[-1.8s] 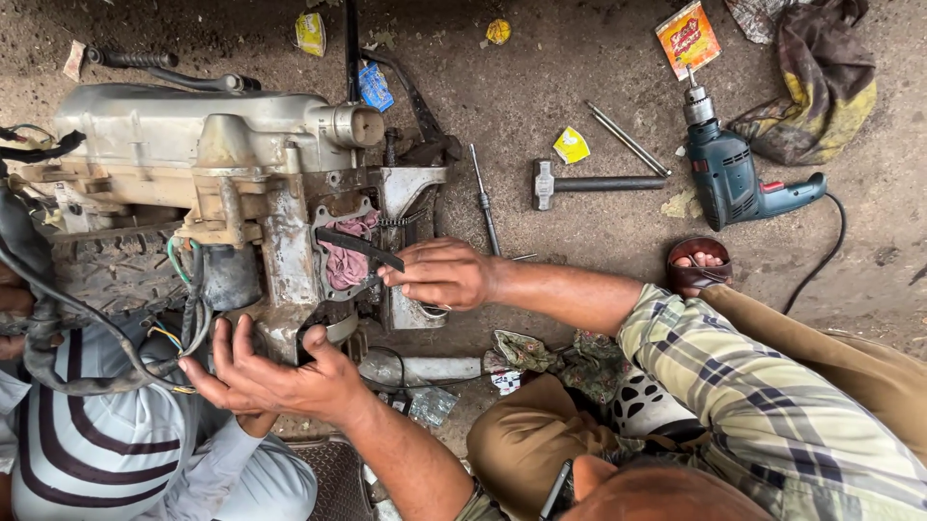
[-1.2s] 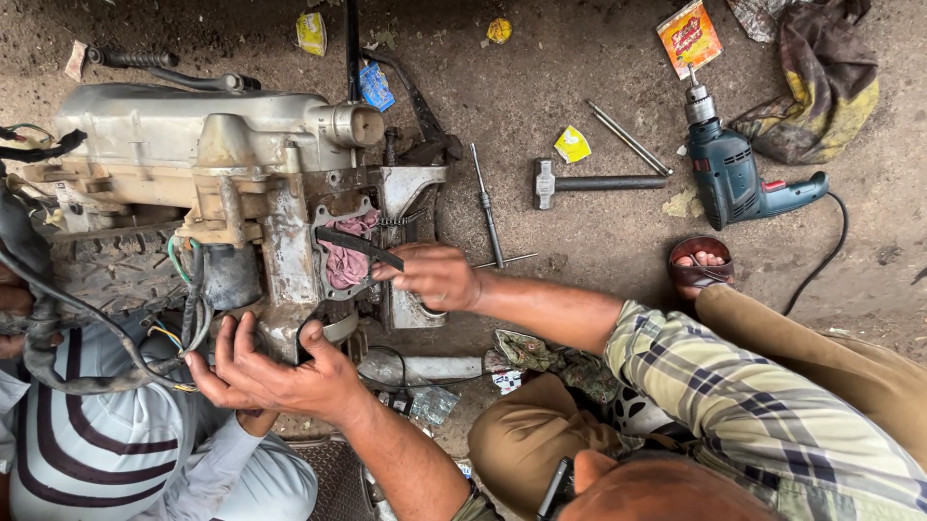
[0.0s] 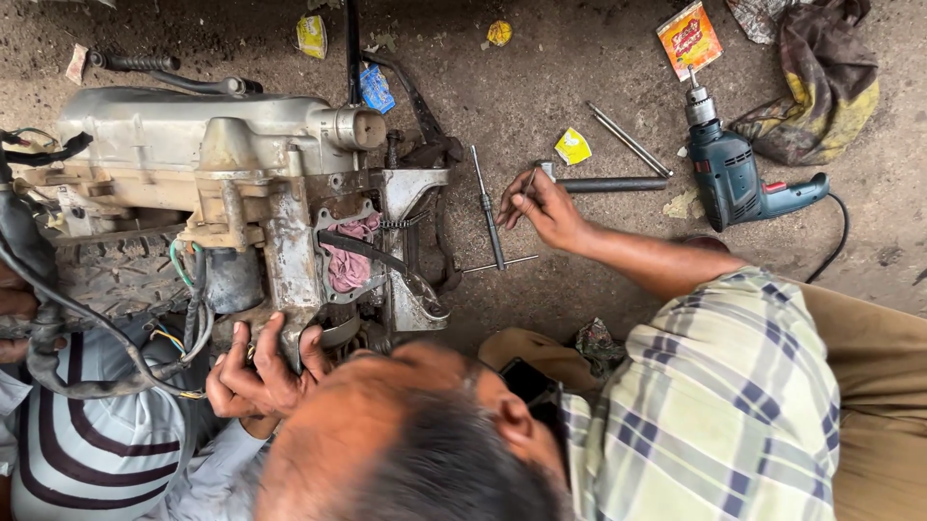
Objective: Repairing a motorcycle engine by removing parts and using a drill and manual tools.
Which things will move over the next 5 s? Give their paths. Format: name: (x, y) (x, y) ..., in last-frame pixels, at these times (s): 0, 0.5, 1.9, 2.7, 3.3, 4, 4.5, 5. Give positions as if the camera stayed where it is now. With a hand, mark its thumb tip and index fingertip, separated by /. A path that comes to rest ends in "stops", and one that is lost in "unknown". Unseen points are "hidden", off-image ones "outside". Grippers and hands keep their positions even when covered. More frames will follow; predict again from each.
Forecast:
thin metal pick: (529, 182) (478, 284) hidden (435, 304) (479, 257) (433, 298) (467, 221) (498, 148)
right hand: (516, 197)/(513, 193) (443, 265)/(448, 271) (439, 242)/(446, 243) (399, 287)/(404, 285) (445, 279)/(451, 274) (393, 285)/(396, 280) (530, 201)/(533, 191) (493, 278)/(483, 260)

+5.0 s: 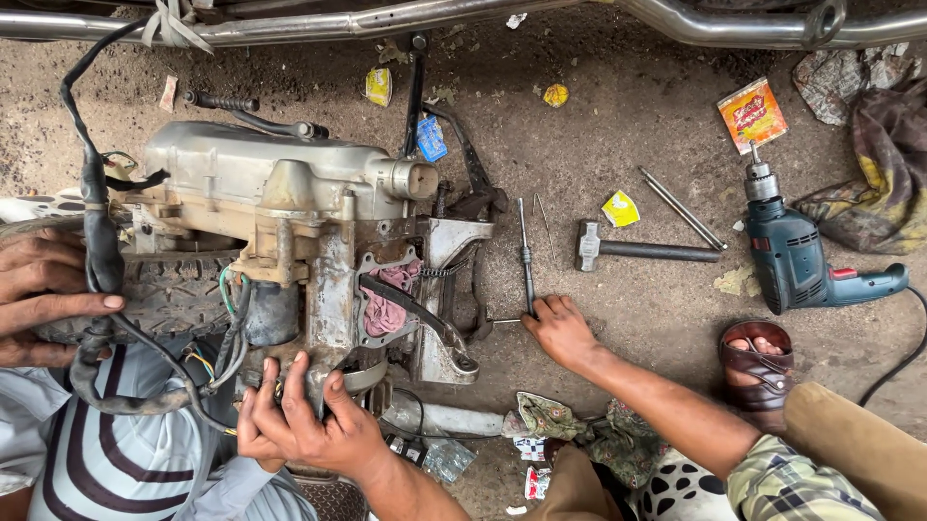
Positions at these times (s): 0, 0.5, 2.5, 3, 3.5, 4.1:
T-handle tap wrench: (527, 274) (589, 265) (538, 373) (519, 367) (535, 370) (507, 362)
left hand: (335, 369)/(294, 358) (413, 445)/(377, 438) (469, 365)/(466, 338) (462, 368)/(463, 342) (460, 362)/(461, 337) (455, 361)/(457, 337)
right hand: (532, 331)/(523, 313) (616, 298)/(618, 291) (617, 420)/(627, 339) (559, 408)/(516, 373) (564, 394)/(565, 294) (555, 410)/(522, 366)

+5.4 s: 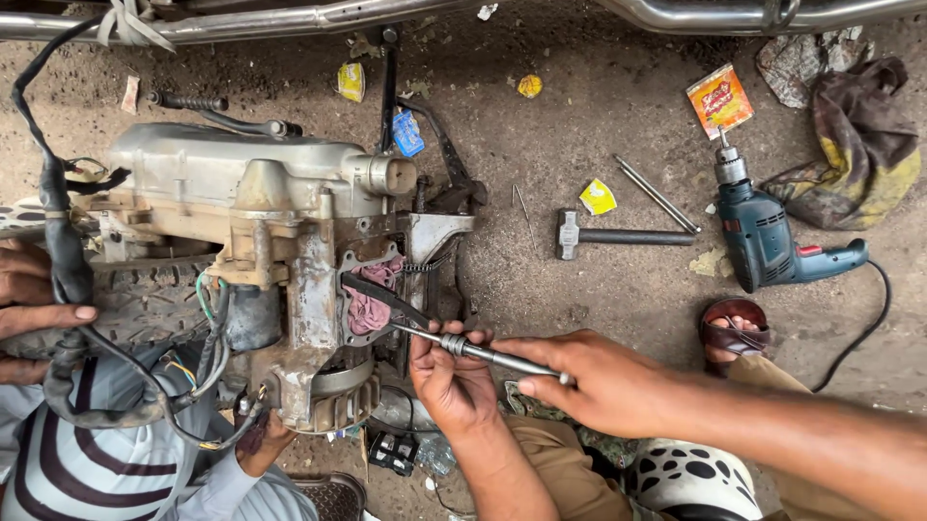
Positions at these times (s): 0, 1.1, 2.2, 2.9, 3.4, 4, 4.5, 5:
teal electric drill: (759, 237) (765, 229) (703, 291) (699, 296) (703, 295) (717, 290) (711, 294) (708, 297)
T-handle tap wrench: (500, 357) (543, 255) (557, 269) stops
drill chuck key: hidden hidden (756, 209) (767, 269) (758, 291) hidden hidden (757, 299)
short drill bit: (723, 137) (735, 143) (711, 279) (713, 288) hidden hidden hidden hidden
left hand: (437, 352)/(433, 326) (553, 253)/(532, 248) (468, 278)/(471, 252) (444, 436)/(455, 411) (737, 306)/(717, 268) (795, 322)/(757, 222) (790, 326)/(749, 231) (775, 317)/(721, 266)
right hand: (518, 387)/(492, 347) (735, 264)/(803, 198) (776, 203)/(759, 191) (778, 272)/(770, 247) (758, 272)/(752, 267) (750, 258)/(737, 248) (743, 281)/(737, 251) (761, 300)/(754, 270)

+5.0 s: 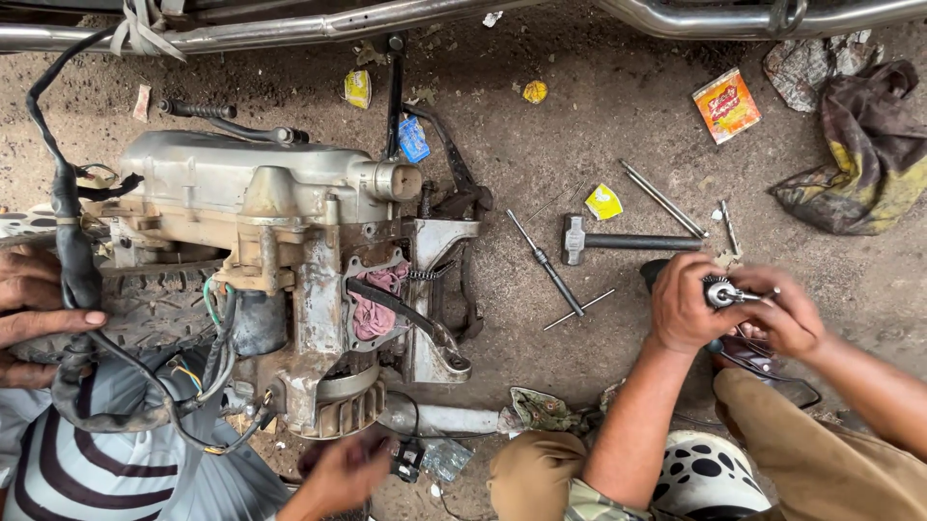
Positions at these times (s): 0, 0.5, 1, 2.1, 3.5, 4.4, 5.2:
teal electric drill: (702, 297) (695, 300) (704, 297) (719, 250) (709, 297) stops
drill chuck key: (753, 298) (753, 299) (821, 288) (753, 191) (757, 195) (757, 195) (786, 224)
long twist drill bit: (729, 227) (729, 227) (729, 227) hidden (797, 289) (748, 307) (753, 304)
left hand: (771, 316)/(716, 266) (735, 311)/(706, 274) (750, 307)/(707, 280) (778, 233)/(729, 213) (773, 314)/(705, 270) (754, 284)/(721, 282) (760, 313)/(728, 277)
right hand: (757, 300)/(749, 269) (757, 303)/(751, 293) (798, 309)/(799, 295) (744, 203)/(753, 188) (770, 308)/(782, 281) (746, 294)/(744, 277) (787, 235)/(787, 213)

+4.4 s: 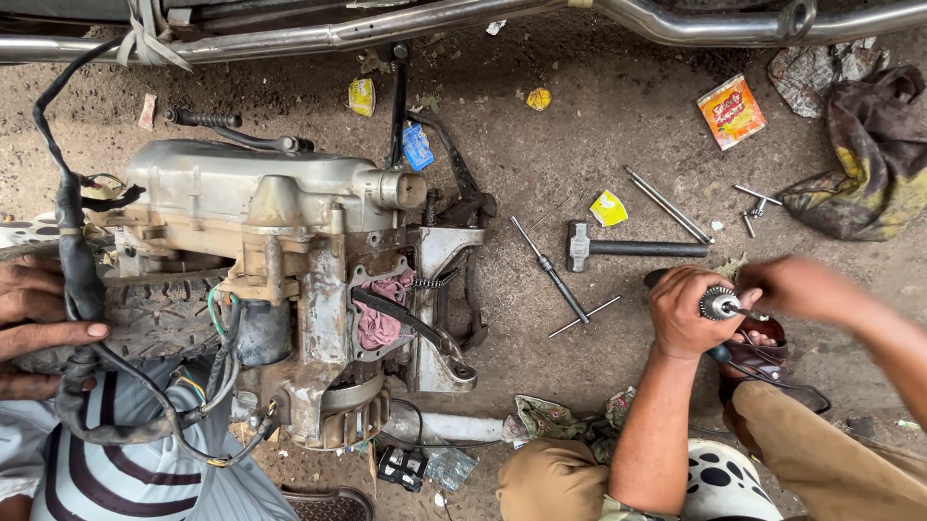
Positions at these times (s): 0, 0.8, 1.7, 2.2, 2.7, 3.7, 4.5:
teal electric drill: (705, 304) (710, 305) (629, 292) (629, 300) (634, 294) (641, 301) (654, 332)
drill chuck key: (758, 201) (786, 231) (671, 315) (666, 317) (682, 314) (667, 337) (798, 192)
long twist drill bit: (749, 313) (754, 310) hidden hidden hidden hidden (486, 375)
left hand: (754, 290)/(722, 288) (760, 318)/(729, 283) (656, 304)/(643, 285) (658, 313)/(634, 297) (694, 346)/(633, 283) (682, 355)/(632, 302) (584, 364)/(589, 319)
right hand: (747, 299)/(745, 282) (787, 241)/(787, 219) (685, 328)/(681, 318) (674, 319)/(674, 317) (684, 318)/(687, 311) (717, 260)/(714, 254) (735, 367)/(685, 310)

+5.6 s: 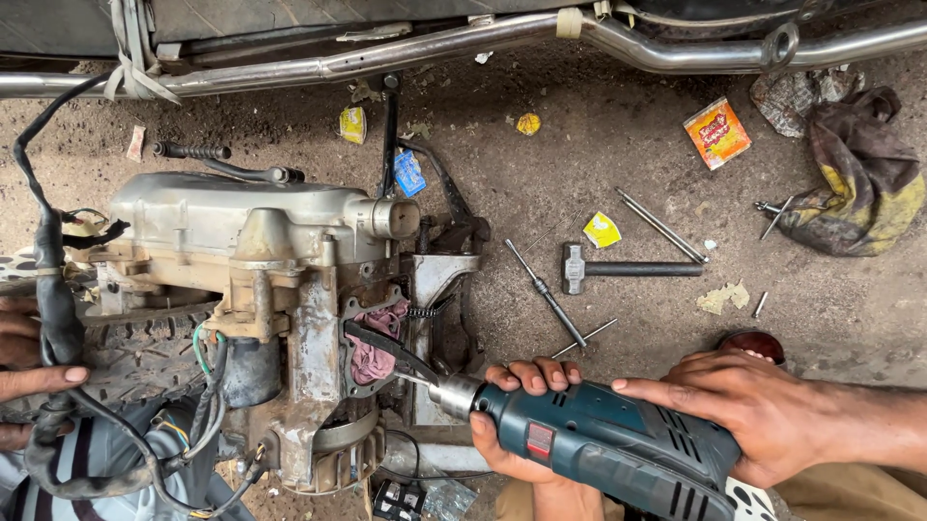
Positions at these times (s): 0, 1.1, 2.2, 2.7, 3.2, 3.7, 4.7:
teal electric drill: (608, 441) (615, 456) (633, 448) (618, 440) (617, 439) (612, 439) (718, 452)
long twist drill bit: (413, 379) (414, 382) (421, 384) (416, 379) (417, 378) (415, 378) (473, 388)
left hand: (477, 417)/(510, 388) (465, 436)/(504, 403) (495, 433)/(530, 398) (474, 424)/(510, 389) (474, 424)/(509, 389) (471, 420)/(507, 386) (554, 437)/(597, 395)
right hand: (700, 467)/(622, 379) (757, 481)/(632, 399) (787, 469)/(654, 387) (725, 464)/(626, 378) (723, 466)/(626, 377) (717, 461)/(624, 373) (865, 485)/(723, 385)

